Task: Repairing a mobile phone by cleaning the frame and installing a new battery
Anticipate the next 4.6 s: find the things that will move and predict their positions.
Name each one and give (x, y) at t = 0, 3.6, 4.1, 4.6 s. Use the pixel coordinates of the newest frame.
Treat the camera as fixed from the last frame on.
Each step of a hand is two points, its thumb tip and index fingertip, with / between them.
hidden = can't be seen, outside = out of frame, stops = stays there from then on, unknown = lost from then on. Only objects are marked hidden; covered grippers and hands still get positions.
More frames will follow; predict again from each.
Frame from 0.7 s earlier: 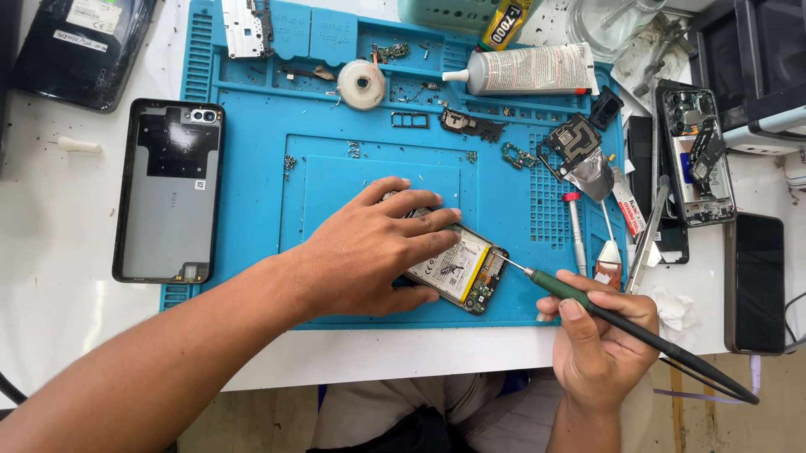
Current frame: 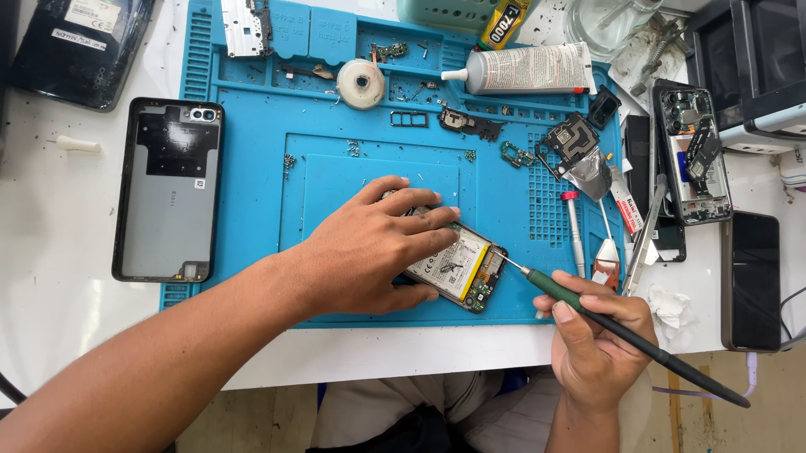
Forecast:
soldering iron with green and black handle: (589, 311) (496, 294) (506, 300) (533, 325)
left hand: (434, 296)/(460, 239) (492, 311)/(514, 287) (511, 312)/(530, 296) (543, 348)/(558, 329)

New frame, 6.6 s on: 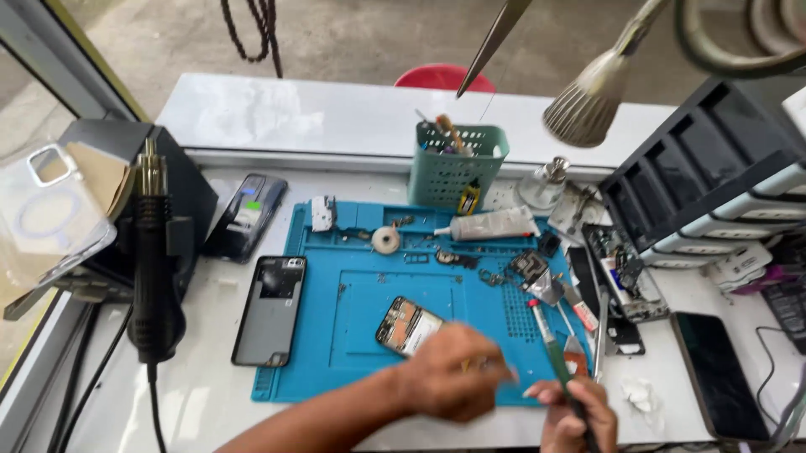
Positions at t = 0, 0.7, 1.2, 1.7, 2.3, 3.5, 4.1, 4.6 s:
soldering iron with green and black handle: (568, 390) (550, 406) (565, 421) (558, 409) (561, 409) (545, 404) (542, 409) (538, 407)
left hand: (496, 393)/(510, 378) (455, 316)/(455, 307) (455, 317)/(449, 314) (452, 326)/(446, 338) outside/(470, 445) (471, 419)/(463, 435) (463, 422)/(461, 432) (460, 420)/(459, 430)
right hand: (576, 428)/(578, 387) (540, 405)/(541, 394) (535, 401)/(541, 390) (522, 390)/(531, 385) (525, 388)/(532, 382) (516, 387)/(524, 381) (510, 388)/(519, 383) (509, 389)/(519, 384)

